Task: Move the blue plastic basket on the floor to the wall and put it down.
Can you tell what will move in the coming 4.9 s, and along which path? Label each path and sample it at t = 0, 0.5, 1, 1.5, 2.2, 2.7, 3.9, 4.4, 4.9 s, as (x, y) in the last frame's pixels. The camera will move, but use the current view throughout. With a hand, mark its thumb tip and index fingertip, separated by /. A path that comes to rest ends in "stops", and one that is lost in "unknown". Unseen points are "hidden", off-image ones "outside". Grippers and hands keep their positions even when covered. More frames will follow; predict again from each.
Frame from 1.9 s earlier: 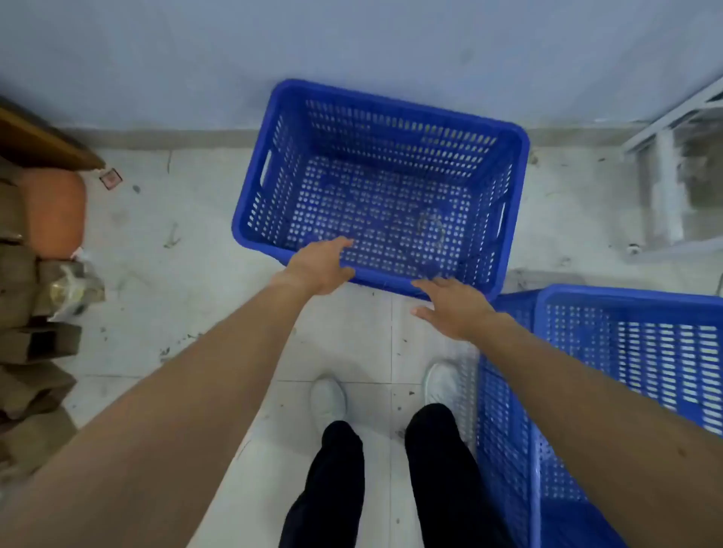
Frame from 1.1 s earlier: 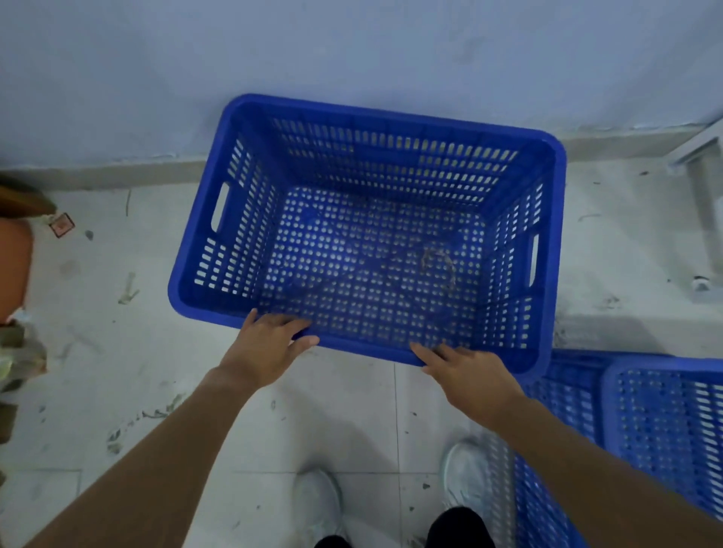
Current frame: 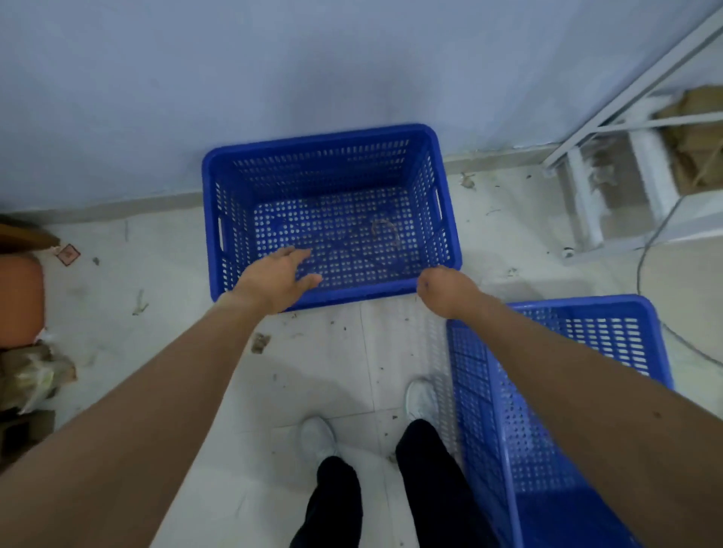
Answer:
blue plastic basket: (565, 424) (565, 424) (565, 424) (565, 424) (569, 427) (559, 416) (593, 459) outside outside
left hand: (319, 271)/(307, 243) (480, 269)/(457, 218) (706, 496)/(678, 454) outside/(616, 537) (514, 446)/(501, 445) (506, 443)/(497, 431) (515, 466)/(510, 447) outside outside
right hand: (428, 284)/(428, 288) (651, 320)/(612, 315) outside outside (653, 497)/(658, 484) (677, 489)/(696, 467) outside outside outside

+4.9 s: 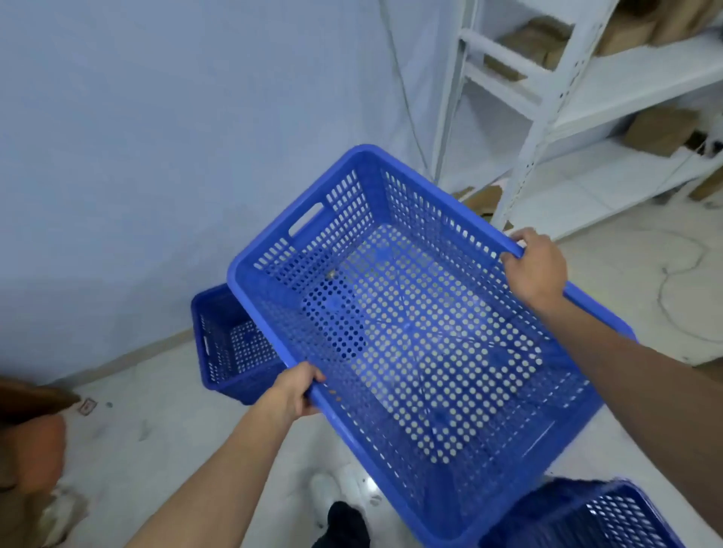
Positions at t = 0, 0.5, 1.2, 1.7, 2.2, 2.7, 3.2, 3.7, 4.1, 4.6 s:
blue plastic basket: (418, 339) (314, 323) (260, 285) (266, 280) (258, 284) (253, 289) (255, 291) (249, 280) (240, 279) (241, 276)
left hand: (320, 384)/(320, 373) (218, 390)/(215, 384) (225, 353)/(223, 350) (263, 335)/(260, 339) (257, 331)/(255, 333) (254, 328)/(250, 331) (250, 322)/(250, 327) (236, 313)/(243, 338) (218, 324)/(213, 325) (198, 346)/(207, 333)
right hand: (507, 254)/(512, 241) (338, 212)/(335, 202) (263, 184)/(259, 186) (250, 199)/(246, 185) (252, 210)/(249, 201) (251, 217)/(248, 219) (256, 224)/(258, 222) (272, 272)/(266, 270) (282, 308)/(280, 299) (289, 308)/(288, 304)

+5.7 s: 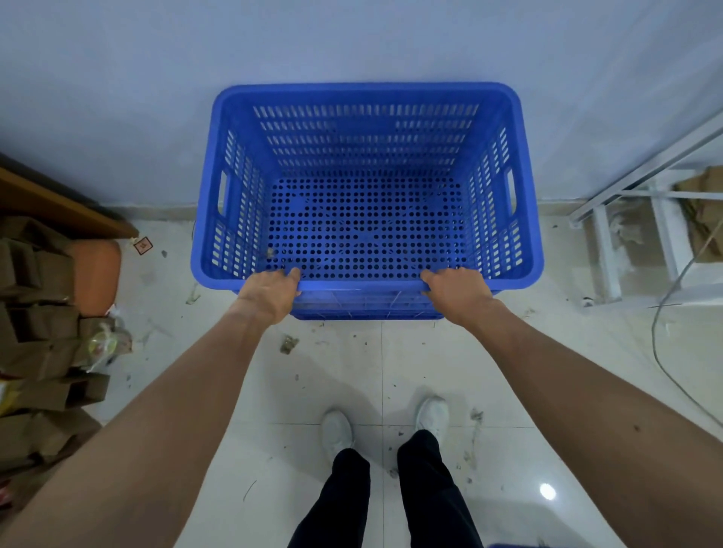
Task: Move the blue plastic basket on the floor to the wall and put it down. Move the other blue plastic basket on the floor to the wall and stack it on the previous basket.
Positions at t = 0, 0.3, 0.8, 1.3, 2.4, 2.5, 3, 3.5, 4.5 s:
blue plastic basket: (366, 198) (364, 198) (384, 226) stops
left hand: (293, 293)/(289, 278) (324, 295)/(308, 269) (357, 230)/(314, 204) (441, 307)/(412, 326) outside outside outside outside outside
right hand: (431, 285)/(431, 276) (446, 292)/(444, 275) (525, 246)/(532, 240) (635, 362)/(631, 339) outside outside outside outside outside

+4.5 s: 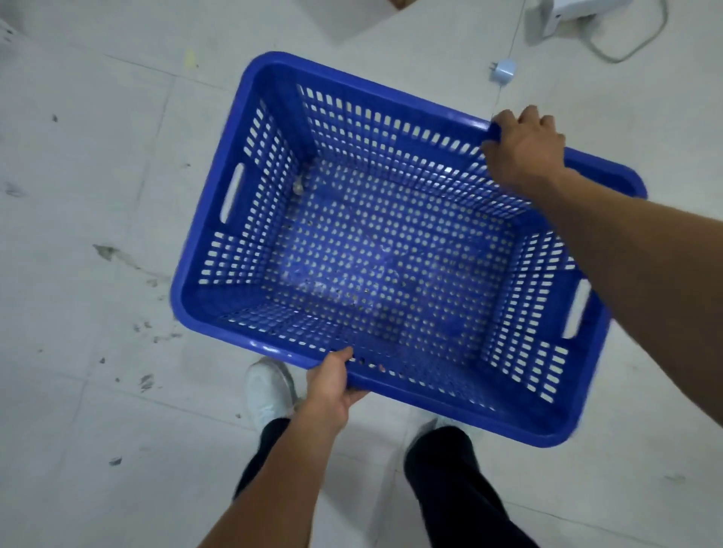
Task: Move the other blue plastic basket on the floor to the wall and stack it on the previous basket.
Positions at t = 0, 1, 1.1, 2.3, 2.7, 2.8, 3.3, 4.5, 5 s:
left hand: (359, 355)/(359, 351) outside unknown

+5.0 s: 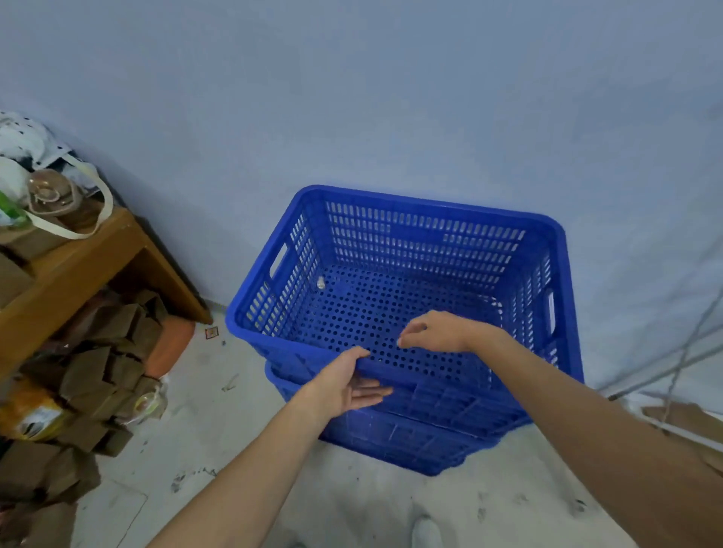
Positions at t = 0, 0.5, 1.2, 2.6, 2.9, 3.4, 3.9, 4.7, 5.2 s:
blue plastic basket: (407, 307) (397, 306) (407, 301) (402, 302) (403, 300) (393, 301) (401, 297) (393, 305) (384, 306)
left hand: (374, 355)/(375, 367) (373, 369)/(359, 371) (325, 340)/(332, 332) (324, 338)/(326, 325) (327, 339)/(330, 324) (323, 344)/(321, 331) (326, 341)/(320, 330) (297, 336)/(299, 330) (300, 339)/(308, 322)
right hand: (393, 342)/(395, 342) (418, 378)/(423, 383) (424, 364)/(435, 371) (415, 370)/(431, 363) (420, 368)/(436, 360) (437, 382)/(469, 384) (444, 377)/(469, 373) (449, 385)/(474, 373) (449, 404)/(453, 350)

